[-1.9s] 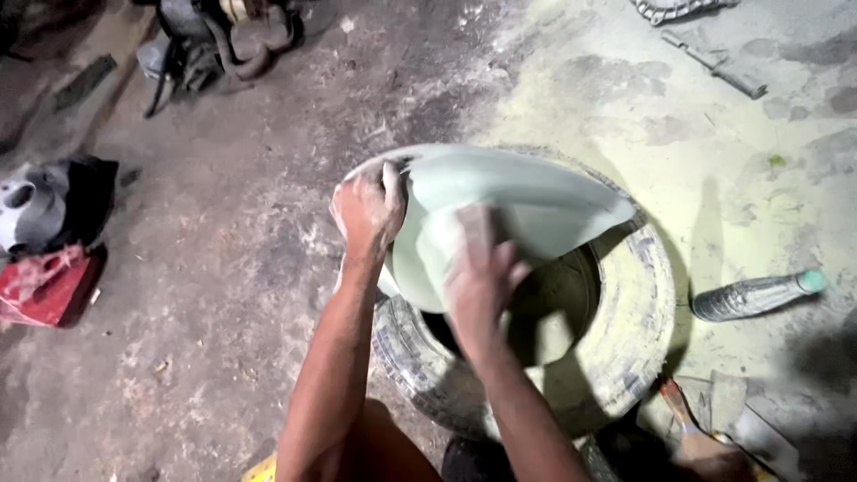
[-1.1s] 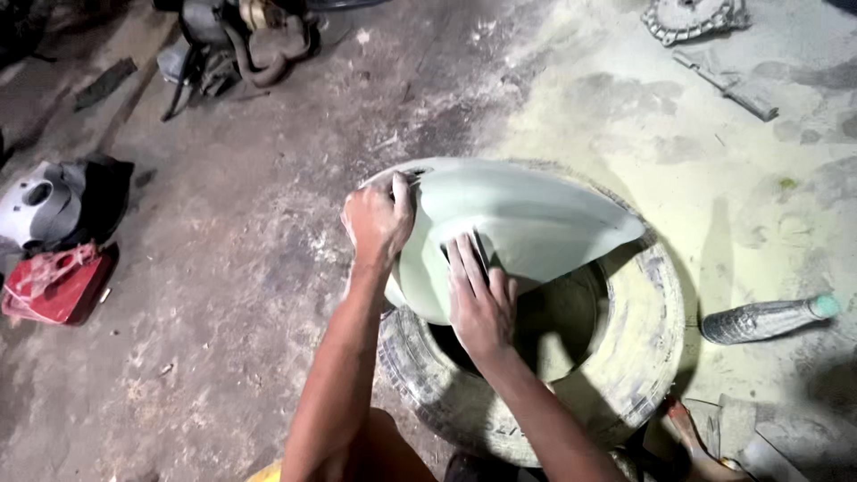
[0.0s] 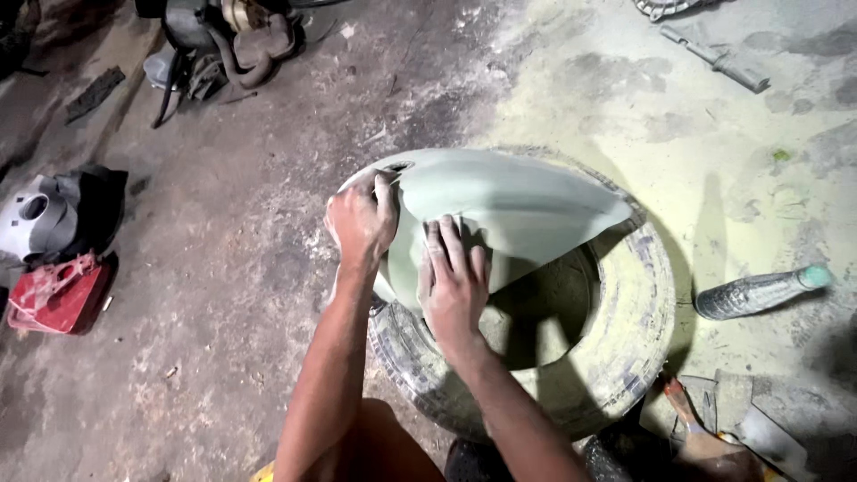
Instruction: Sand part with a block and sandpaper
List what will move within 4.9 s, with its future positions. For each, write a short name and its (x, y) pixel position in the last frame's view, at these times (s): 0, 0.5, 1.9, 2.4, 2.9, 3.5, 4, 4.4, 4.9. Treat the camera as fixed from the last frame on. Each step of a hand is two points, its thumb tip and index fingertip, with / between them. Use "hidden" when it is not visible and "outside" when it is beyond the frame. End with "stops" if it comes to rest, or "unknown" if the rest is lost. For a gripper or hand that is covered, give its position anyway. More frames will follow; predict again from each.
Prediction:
pale green motorcycle fuel tank: (471, 222) (470, 220) (462, 216) (454, 216) (448, 216) (451, 211) (448, 212) (456, 218) (454, 219)
sanding block with sandpaper: (445, 237) (536, 197) (515, 157) (489, 217) (439, 257) (424, 217) (434, 240) (454, 215) (419, 230)
left hand: (380, 180)/(388, 187) (376, 176)/(389, 182) (454, 213)/(412, 162) (429, 235)/(413, 156) (401, 187)/(405, 163) (393, 175)/(402, 156) (390, 173)/(401, 155) (393, 188)/(408, 166) (391, 180)/(406, 161)
right hand: (439, 243)/(441, 220) (512, 202)/(522, 175) (498, 157)/(513, 130) (483, 224)/(478, 205) (433, 275)/(428, 249) (417, 235)/(415, 210) (420, 252)/(421, 230) (435, 242)/(429, 219) (413, 240)/(409, 232)

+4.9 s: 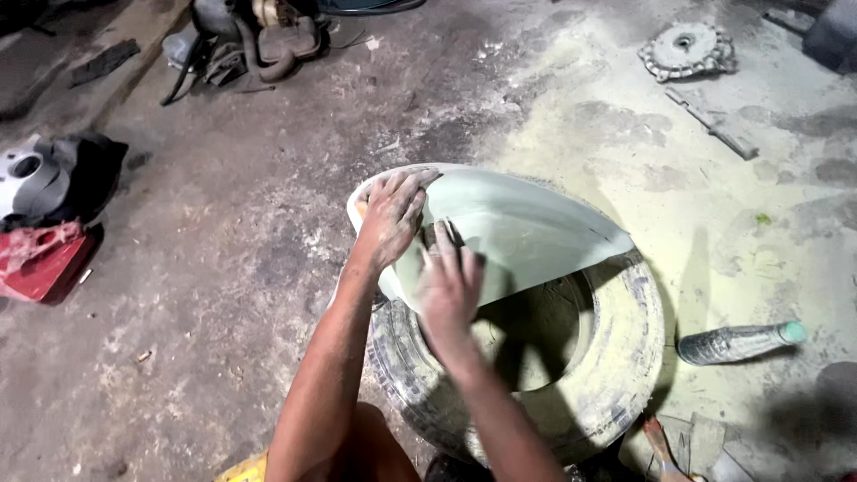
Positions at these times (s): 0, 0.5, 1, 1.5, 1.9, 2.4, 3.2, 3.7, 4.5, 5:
pale green motorcycle fuel tank: (477, 236) (478, 236) (476, 237) (462, 236) (450, 238) (451, 242) (449, 238) (449, 242) (461, 240) (480, 240)
sanding block with sandpaper: (443, 241) (441, 238) (490, 240) (501, 232) (501, 222) (461, 222) (478, 219) (485, 215) (481, 219) (710, 278)
left hand: (423, 190)/(438, 175) (422, 198)/(439, 175) (424, 197)/(442, 174) (424, 198)/(432, 188) (423, 200)/(434, 185) (426, 193)/(436, 180) (428, 190)/(437, 178) (430, 191)/(438, 182) (428, 198)/(439, 182) (482, 232)/(445, 179)
right hand: (436, 250)/(433, 242) (433, 241)/(434, 230) (494, 251)/(483, 225) (508, 248)/(500, 234) (503, 247)/(498, 236) (472, 233)/(470, 224) (483, 231)/(465, 227) (491, 218)/(470, 215) (488, 223)/(495, 230) (680, 284)/(674, 274)

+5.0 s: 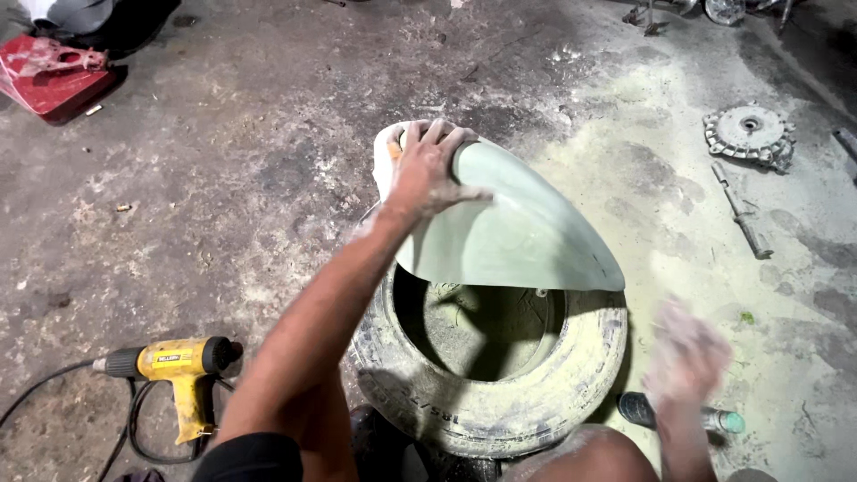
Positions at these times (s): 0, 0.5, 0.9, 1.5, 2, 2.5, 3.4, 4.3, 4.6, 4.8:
pale green motorcycle fuel tank: (486, 214) (492, 211) (491, 215) (487, 210) (487, 217) (494, 223) (499, 222) stops
sanding block with sandpaper: (680, 335) (673, 436) (502, 384) (467, 207) (489, 218) (571, 277) (572, 277) (580, 280) (468, 204) (582, 276)
left hand: (491, 207)/(477, 144) (473, 191)/(477, 135) (472, 196)/(479, 144) (454, 154)/(473, 142) (455, 155)/(472, 149) (455, 156)/(470, 149) (448, 145)/(465, 137) (458, 155)/(458, 157) (451, 149)/(460, 145) (458, 145)/(463, 145)
right hand: (651, 330)/(649, 319) (614, 441)/(614, 444) (475, 392)/(499, 378) (450, 230)/(458, 203) (461, 243)/(470, 209) (552, 268)/(556, 261) (557, 283)/(566, 264) (553, 259)/(555, 248) (475, 216)/(476, 201) (542, 258)/(562, 243)

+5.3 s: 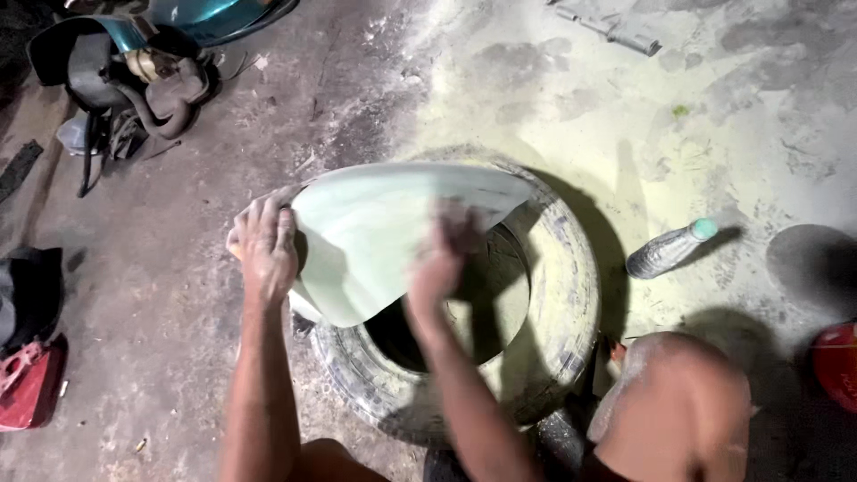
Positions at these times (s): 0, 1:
sanding block with sandpaper: (451, 220) (390, 232)
right hand: (410, 239)/(414, 216) (393, 228)/(397, 221)

